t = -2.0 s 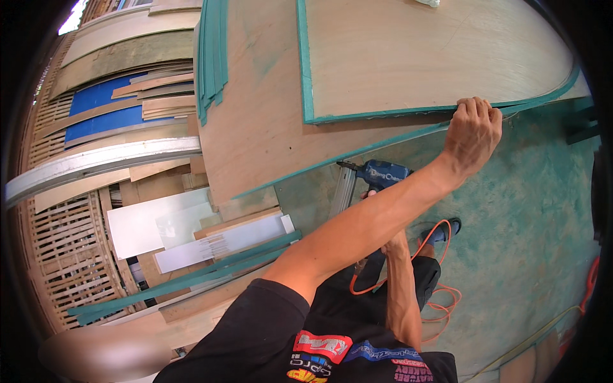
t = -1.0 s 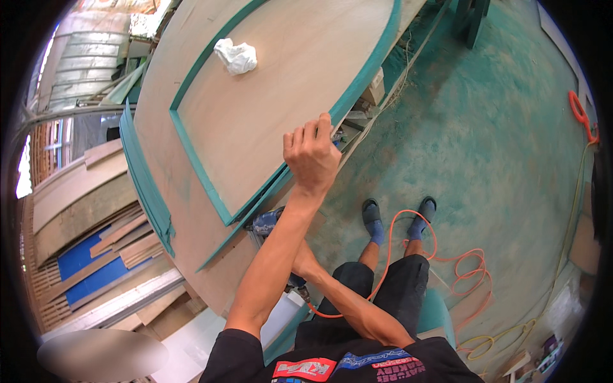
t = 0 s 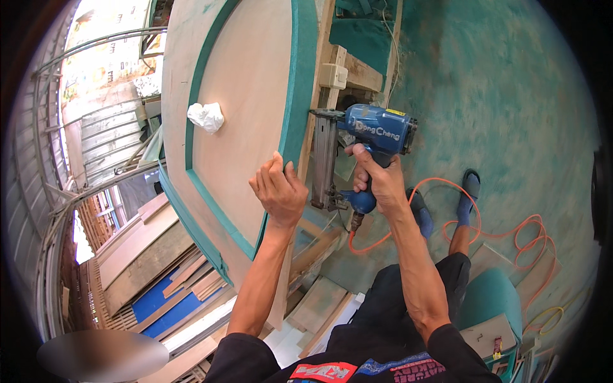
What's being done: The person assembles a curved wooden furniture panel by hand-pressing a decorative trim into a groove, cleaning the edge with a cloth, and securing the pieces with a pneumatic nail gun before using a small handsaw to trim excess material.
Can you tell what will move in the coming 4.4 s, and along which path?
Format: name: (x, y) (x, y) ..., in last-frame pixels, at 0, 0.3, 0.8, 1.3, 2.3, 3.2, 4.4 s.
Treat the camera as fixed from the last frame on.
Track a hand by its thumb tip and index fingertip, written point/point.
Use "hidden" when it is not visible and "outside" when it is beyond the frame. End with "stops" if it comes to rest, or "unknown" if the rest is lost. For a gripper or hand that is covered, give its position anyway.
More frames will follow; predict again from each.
blue pneumatic nail gun: (364, 146) (361, 148) (362, 153) (397, 206) (505, 315) (506, 313) (509, 301)
arch-shaped plywood panel with teal rim: (247, 120) (247, 120) (246, 120) (245, 123) (238, 126) (232, 131) (239, 141)
long teal trim strip: (297, 124) (297, 126) (298, 126) (298, 130) (305, 152) (300, 158) (297, 164)
left hand: (289, 163)/(279, 155) (290, 162)/(281, 156) (289, 163)/(282, 155) (294, 162)/(282, 150) (290, 198)/(277, 189) (289, 199)/(278, 194) (292, 200)/(283, 197)
right hand: (357, 146)/(350, 153) (352, 150)/(346, 156) (348, 154)/(344, 159) (400, 201)/(387, 206) (519, 318)/(511, 319) (519, 317)/(510, 317) (525, 311)/(516, 309)

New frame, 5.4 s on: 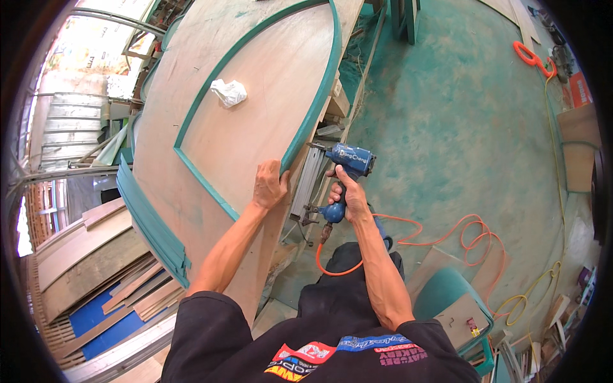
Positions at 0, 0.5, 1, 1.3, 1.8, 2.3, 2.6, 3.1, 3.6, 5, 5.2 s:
blue pneumatic nail gun: (340, 172) (332, 172) (329, 175) (329, 176) (337, 194) (435, 268) (439, 297) (441, 296) (409, 255) (312, 205) (310, 209)
arch-shaped plywood panel with teal rim: (261, 110) (260, 112) (261, 114) (262, 114) (253, 105) (255, 94) (240, 113) (258, 106) (253, 117) (253, 121) (249, 121)
long teal trim strip: (301, 139) (297, 142) (296, 144) (297, 144) (292, 140) (301, 126) (281, 148) (302, 148) (292, 160) (289, 168) (287, 168)
left hand: (287, 173)/(281, 168) (287, 172)/(280, 165) (287, 171)/(280, 166) (287, 172)/(281, 166) (282, 170)/(275, 164) (280, 165)/(275, 159) (266, 187)/(254, 172) (270, 204)/(267, 192) (264, 204)/(263, 198) (266, 208)/(259, 207) (267, 208)/(261, 207)
right hand: (340, 166)/(330, 176) (332, 166)/(324, 173) (327, 169)/(320, 173) (328, 172)/(320, 178) (342, 189)/(330, 196) (449, 264)/(442, 266) (451, 295)/(445, 297) (454, 295)/(446, 296) (423, 250)/(408, 248) (314, 200)/(307, 205) (312, 204)/(304, 208)

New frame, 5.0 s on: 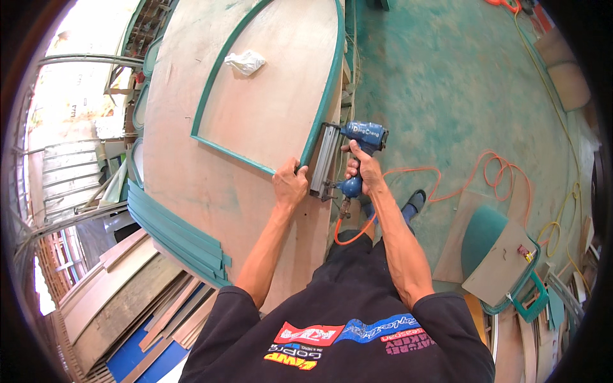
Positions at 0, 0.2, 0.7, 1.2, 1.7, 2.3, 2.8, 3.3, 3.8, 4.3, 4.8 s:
blue pneumatic nail gun: (352, 148) (351, 153) (339, 187) (340, 189) (337, 192) (332, 197) (335, 201) (345, 200) (351, 202) (340, 203) (337, 205)
arch-shaped plywood panel with teal rim: (273, 81) (270, 82) (264, 88) (267, 95) (268, 102) (269, 95) (262, 97) (267, 95) (270, 102) stops
long teal trim strip: (319, 120) (317, 120) (316, 127) (316, 130) (313, 138) (313, 132) (316, 128) (324, 128) (327, 131) (322, 131) (317, 134)
left hand: (304, 166)/(297, 168) (306, 166)/(299, 167) (305, 164)/(294, 161) (307, 163)/(295, 159) (306, 163)/(292, 160) (304, 159)/(291, 155) (306, 156)/(296, 154) (301, 210)/(293, 207) (309, 198)/(305, 207) (302, 194)/(297, 204) (296, 191)/(292, 203)
right hand: (354, 141)/(347, 152) (352, 146)/(344, 156) (340, 177)/(330, 189) (337, 183)/(329, 192) (333, 186)/(327, 192) (331, 191)/(323, 199) (335, 193)/(327, 201) (351, 195)/(339, 201) (357, 195)/(344, 202) (344, 194)/(333, 203) (338, 196)/(327, 204)

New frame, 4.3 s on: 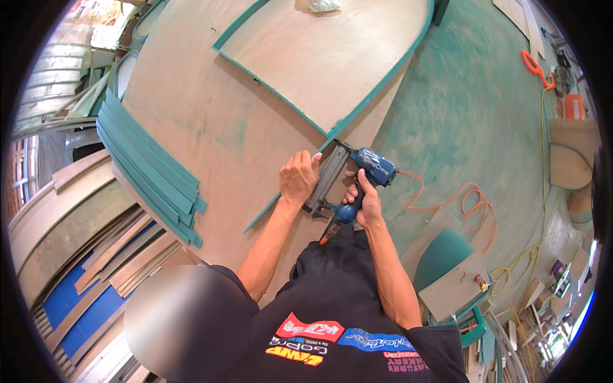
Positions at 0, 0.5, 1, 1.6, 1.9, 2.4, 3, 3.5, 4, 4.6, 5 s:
blue pneumatic nail gun: (356, 177) (356, 178) (352, 180) (351, 181) (351, 182) (351, 182) (352, 183) (416, 229) (440, 254) (427, 252) (404, 268)
arch-shaped plywood panel with teal rim: (328, 50) (330, 49) (331, 52) (329, 54) (328, 54) (327, 54) (327, 54) (322, 48) (326, 46) (339, 6) (362, 19)
long teal trim strip: (367, 101) (362, 100) (361, 104) (360, 105) (360, 105) (361, 105) (360, 104) (365, 99) (372, 99) (386, 60) (378, 66)
left hand: (320, 154)/(307, 163) (316, 148)/(303, 161) (316, 148)/(302, 161) (317, 149)/(304, 162) (318, 149)/(304, 162) (318, 149)/(304, 163) (316, 147)/(302, 161) (323, 152)/(308, 164) (326, 157)/(311, 168) (346, 104)/(332, 91) (344, 104)/(332, 104)
right hand: (365, 170)/(348, 175) (362, 169)/(344, 174) (358, 173)/(340, 176) (356, 174)/(339, 177) (356, 174)/(339, 176) (355, 175)/(339, 174) (360, 177)/(341, 176) (435, 227)/(422, 223) (454, 251)/(445, 249) (440, 253)/(432, 250) (413, 275)/(410, 270)

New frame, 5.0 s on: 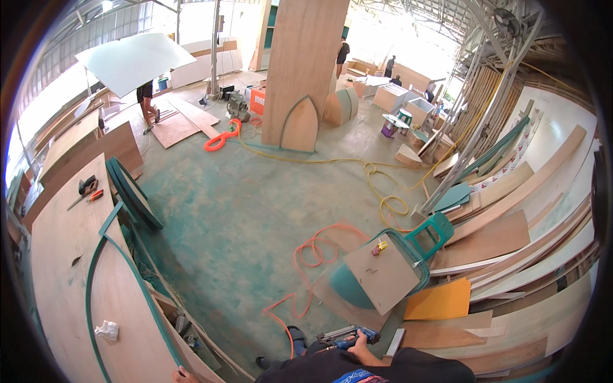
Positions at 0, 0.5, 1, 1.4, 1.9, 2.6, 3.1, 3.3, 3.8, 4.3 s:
blue pneumatic nail gun: (351, 338) (344, 336) (345, 334) (350, 336) (347, 332) (331, 312) (322, 296) (317, 290) (280, 234) (138, 152)
arch-shaped plywood panel with teal rim: (125, 321) (123, 325) (123, 321) (125, 321) (129, 329) (127, 333) (128, 331) (132, 334) (143, 335) (142, 329)
long teal trim strip: (161, 330) (160, 331) (160, 327) (164, 328) (167, 340) (179, 341) (178, 336) (183, 339) (196, 331) (186, 317)
left hand: (184, 369)/(183, 375) outside outside outside outside outside (183, 382)/outside outside outside outside
right hand: (359, 328)/(353, 333) (351, 324)/(346, 331) (350, 323)/(345, 331) (355, 325)/(350, 332) (354, 320)/(348, 328) (342, 295)/(339, 306) (328, 283)/(326, 292) (322, 278)/(321, 286) (288, 222)/(286, 230) (140, 156)/(143, 157)

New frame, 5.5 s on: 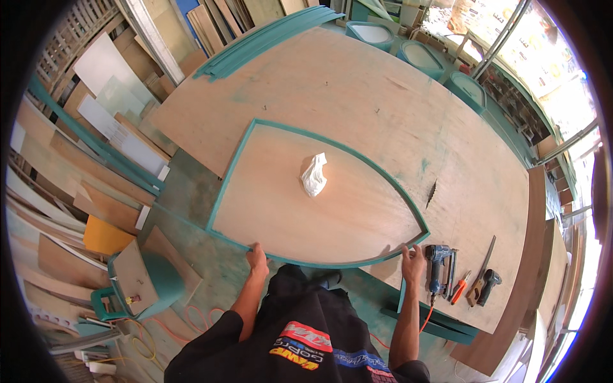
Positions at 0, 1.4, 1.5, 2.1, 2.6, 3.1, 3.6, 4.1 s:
arch-shaped plywood panel with teal rim: (308, 201) (270, 178) (270, 176) (264, 168) (273, 164) (284, 174) stops
long teal trim strip: (292, 262) (251, 233) (252, 231) (246, 219) (255, 214) (265, 225) stops
small handsaw with wooden handle: (481, 275) (481, 275) (481, 275) (481, 275) (481, 275) (481, 275) (481, 275) (494, 269)
left hand: (255, 240)/(254, 245) (204, 216)/(210, 220) (204, 213)/(211, 218) (208, 198)/(215, 202) (212, 197)/(217, 201) (222, 209)/(224, 211) (273, 282)/(269, 286) (267, 307)/(264, 308)
right hand: (405, 248)/(414, 245) (360, 211)/(365, 221) (361, 210)/(365, 219) (365, 200)/(368, 208) (362, 201)/(366, 212) (455, 293)/(456, 292) (467, 291)/(472, 291) (487, 271)/(484, 275)

